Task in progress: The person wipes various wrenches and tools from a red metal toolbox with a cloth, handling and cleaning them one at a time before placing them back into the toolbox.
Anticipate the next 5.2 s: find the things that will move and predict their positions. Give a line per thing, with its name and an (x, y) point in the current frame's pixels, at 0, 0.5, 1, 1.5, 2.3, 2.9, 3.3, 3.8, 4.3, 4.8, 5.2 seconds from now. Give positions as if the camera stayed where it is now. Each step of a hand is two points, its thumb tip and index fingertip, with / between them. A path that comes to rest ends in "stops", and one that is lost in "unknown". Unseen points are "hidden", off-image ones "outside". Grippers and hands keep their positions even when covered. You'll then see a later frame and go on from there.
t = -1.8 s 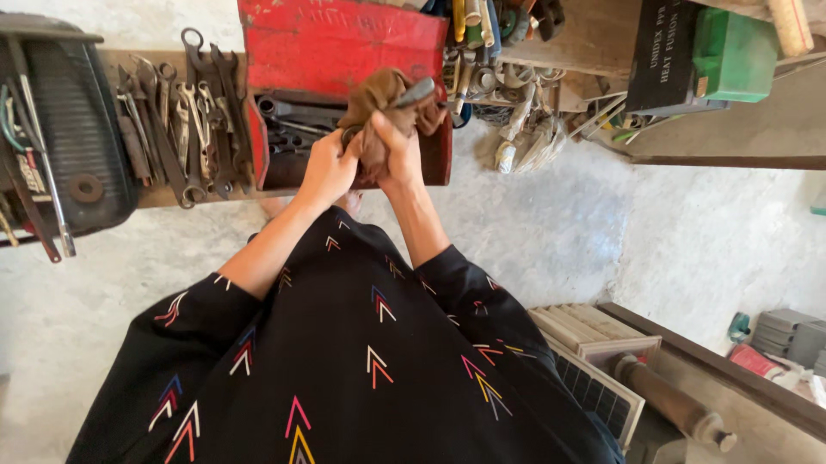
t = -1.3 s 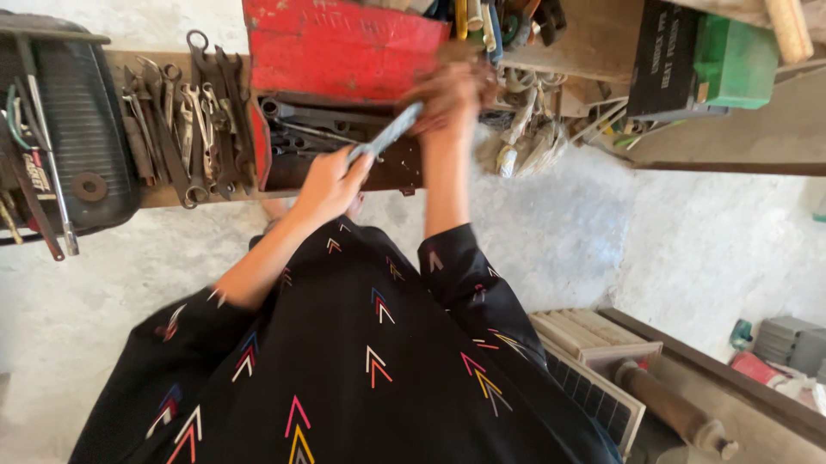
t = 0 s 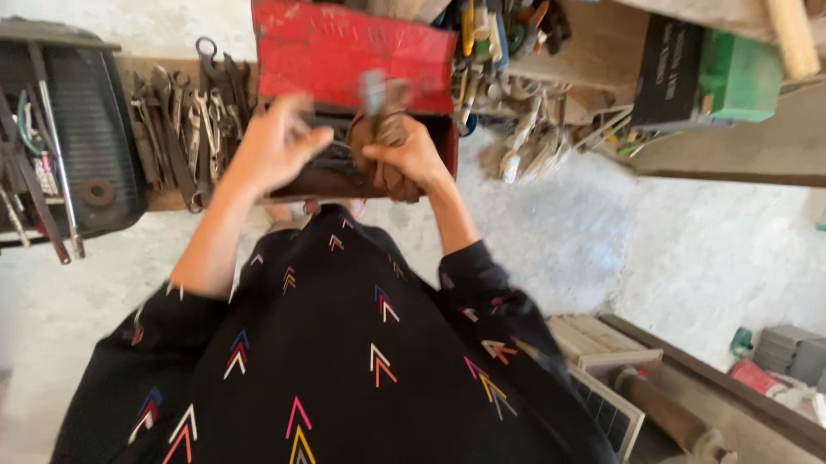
brown cloth: (385, 144) (391, 103) (401, 78) (452, 94) (334, 152) (381, 148) (353, 121) (395, 113) (379, 114) (384, 116) (365, 121)
smaller dark wrench: (374, 113) (362, 126) (363, 116) (362, 130) (320, 125) (343, 146) (332, 132) hidden hidden hidden hidden
left hand: (329, 151)/(308, 126) (342, 138)/(347, 144) (352, 146)/(348, 131) (328, 130)/(337, 147) (319, 119)/(294, 114) (308, 114)/(307, 127) (319, 137)/(304, 129) (266, 154)/(260, 144) (217, 166)/(194, 168) (208, 171)/(188, 166) (210, 165)/(182, 156)
right hand: (366, 149)/(374, 131) (389, 93)/(398, 86) (421, 75)/(424, 41) (465, 89)/(454, 62) (323, 157)/(329, 137) (391, 137)/(389, 122) (355, 132)/(362, 117) (412, 97)/(420, 80) (415, 93)/(396, 76) (411, 98)/(399, 83) (391, 103)/(379, 89)

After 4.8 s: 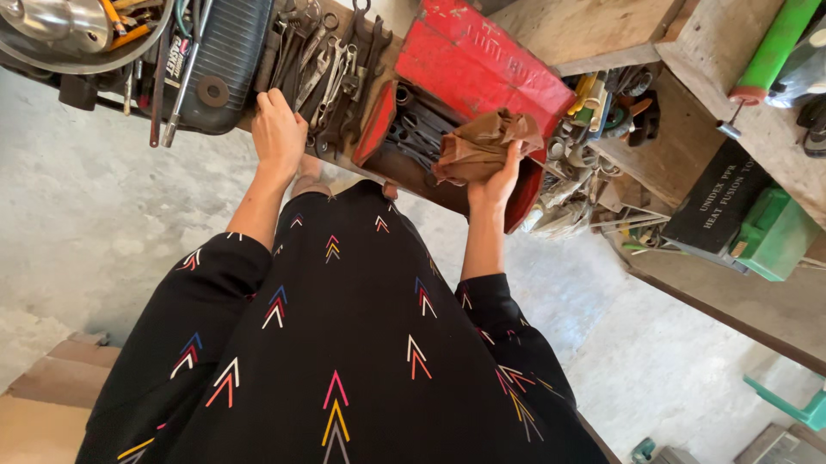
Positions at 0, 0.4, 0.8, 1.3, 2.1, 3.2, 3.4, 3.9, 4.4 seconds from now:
brown cloth: (484, 144) (464, 140) (470, 138) (445, 120) (524, 116) (465, 151) (648, 134) (557, 135) (512, 156)
large adjustable wrench: (292, 75) (289, 73) (311, 81) (471, 115) (546, 146) (474, 150) (458, 154) (499, 149) (532, 152)
left hand: (294, 113)/(280, 101) (301, 109)/(280, 90) (308, 108)/(295, 97) (411, 150)/(411, 123) (469, 172)/(457, 165) (416, 139)/(434, 115) (390, 150)/(382, 134) (437, 157)/(404, 151) (468, 175)/(437, 171)
right hand: (519, 143)/(511, 122) (498, 137)/(490, 118) (521, 139)/(500, 114) (448, 142)/(449, 119) (556, 109)/(537, 98) (452, 184)/(458, 161) (589, 137)/(591, 133) (554, 153)/(576, 132) (520, 184)/(523, 141)

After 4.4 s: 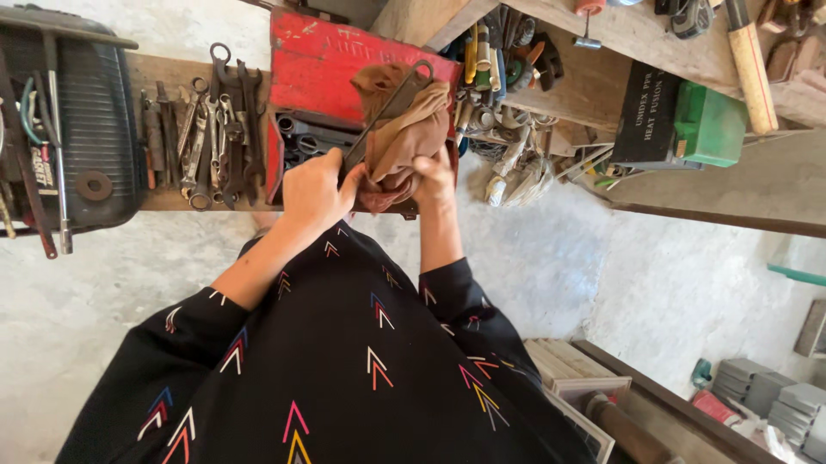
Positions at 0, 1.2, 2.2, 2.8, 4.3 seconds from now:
brown cloth: (405, 135) (380, 141) (422, 111) (370, 140) (519, 86)
large adjustable wrench: (374, 126) (377, 146) (381, 148) (373, 119) (370, 157)
left hand: (365, 169)/(336, 175) (359, 166)/(354, 185) (366, 177)/(347, 185) (355, 172)/(335, 168) (312, 188)/(310, 172)
right hand: (419, 159)/(414, 118) (428, 134)/(400, 113) (432, 98)/(419, 91) (383, 154)/(400, 96) (534, 67)/(519, 55)

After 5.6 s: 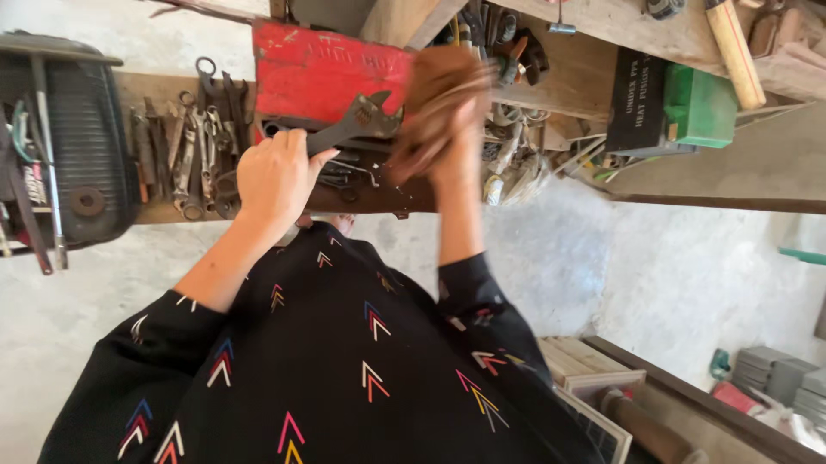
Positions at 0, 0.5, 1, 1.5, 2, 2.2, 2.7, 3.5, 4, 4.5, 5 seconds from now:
brown cloth: (436, 106) (413, 133) (437, 153) (394, 192) (409, 170) (412, 150) (381, 140) (384, 143) (358, 123) (368, 137) (394, 133)
large adjustable wrench: (329, 135) (346, 141) (362, 170) (345, 194) (330, 188) stops
long black spanner: (209, 135) (209, 135) (209, 135) (209, 135) (209, 135) (209, 135) (209, 135) (194, 110) (355, 101) (392, 110) (392, 128)
left hand: (339, 157)/(303, 152) (348, 163)/(320, 163) (359, 181)/(347, 165) (336, 201)/(339, 195) (316, 193)/(309, 193) (223, 174)/(213, 172) (224, 163)/(208, 158) (202, 159)/(197, 144) (322, 160)/(313, 148) (357, 169)/(338, 159) (331, 191)/(330, 178)
right hand: (430, 110)/(456, 92) (426, 93)/(403, 91) (447, 138)/(439, 121) (385, 184)/(395, 165) (402, 161)/(414, 140) (409, 134)/(416, 115) (383, 125)/(395, 104) (406, 127)/(406, 110) (372, 109)/(366, 93) (394, 122)/(382, 114) (402, 119)/(399, 107)

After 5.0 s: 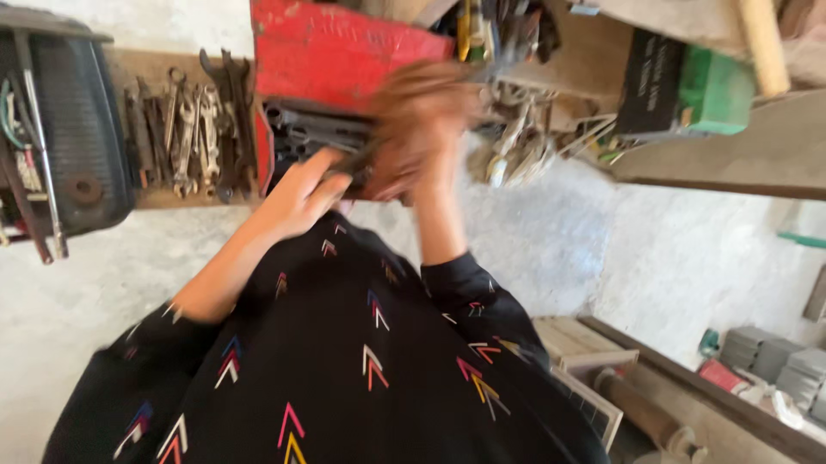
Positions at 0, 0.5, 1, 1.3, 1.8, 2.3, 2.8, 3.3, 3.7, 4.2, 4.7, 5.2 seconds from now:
brown cloth: (416, 119) (389, 143) (445, 96) (410, 113) (463, 120) (464, 93) (451, 93) (397, 108) (393, 155) (445, 118) (441, 131) (421, 130)
long black spanner: (419, 116) (425, 110) (358, 132) (361, 148) (393, 143) (389, 131) (367, 143) (363, 99) (317, 56) (342, 107) (360, 158) (340, 155)
left hand: (351, 181)/(349, 167) (336, 170)/(357, 180) (320, 172)/(312, 146) (359, 151)/(342, 146) (365, 154)/(352, 176) (363, 143)/(348, 162) (359, 147)/(341, 156) (353, 105)/(355, 119) (347, 78)/(351, 74) (378, 146)/(373, 121) (369, 157)/(352, 165) (371, 147)/(329, 155)
right hand: (425, 104)/(422, 91) (426, 118)/(413, 109) (474, 79)/(468, 67) (433, 91)/(422, 88) (476, 90)/(476, 79) (452, 79)/(476, 57) (446, 80)/(464, 54) (424, 99)/(413, 78) (396, 136)/(400, 106) (443, 95)/(469, 86) (423, 142)/(440, 136) (429, 99)/(438, 88)

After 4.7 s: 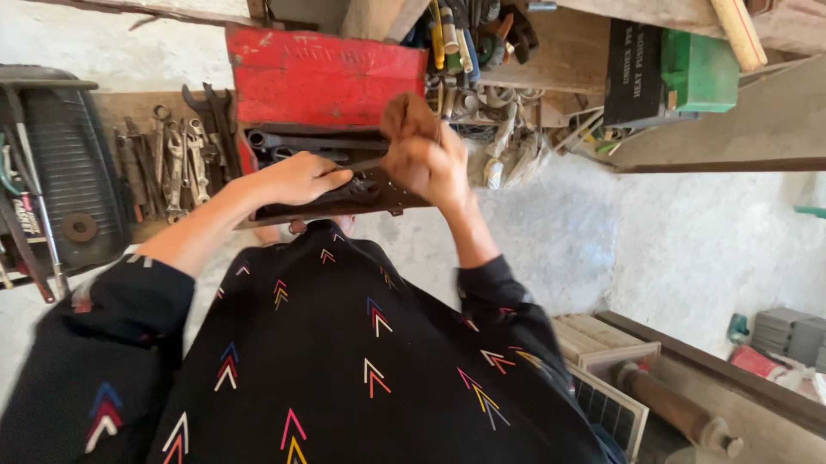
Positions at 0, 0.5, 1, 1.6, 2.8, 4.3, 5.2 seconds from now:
brown cloth: (410, 135) (397, 139) (453, 121) (410, 165) (445, 162) stops
long black spanner: (338, 171) (318, 170) (348, 164) (330, 193) hidden hidden hidden
silver ring spanner: (316, 161) (316, 161) (316, 161) (316, 161) (317, 137) (318, 147) (323, 137)
left hand: (348, 170)/(333, 180) (348, 160)/(309, 172) (346, 152)/(315, 183) (336, 194)/(330, 188) (320, 159)/(320, 151) (308, 157)/(319, 146) (322, 156)/(329, 149)
right hand: (395, 149)/(409, 140) (400, 108)/(409, 96) (463, 106)/(491, 95) (403, 155)/(422, 133) (446, 154)/(478, 141) (458, 147)/(488, 134) (454, 149)/(485, 137)

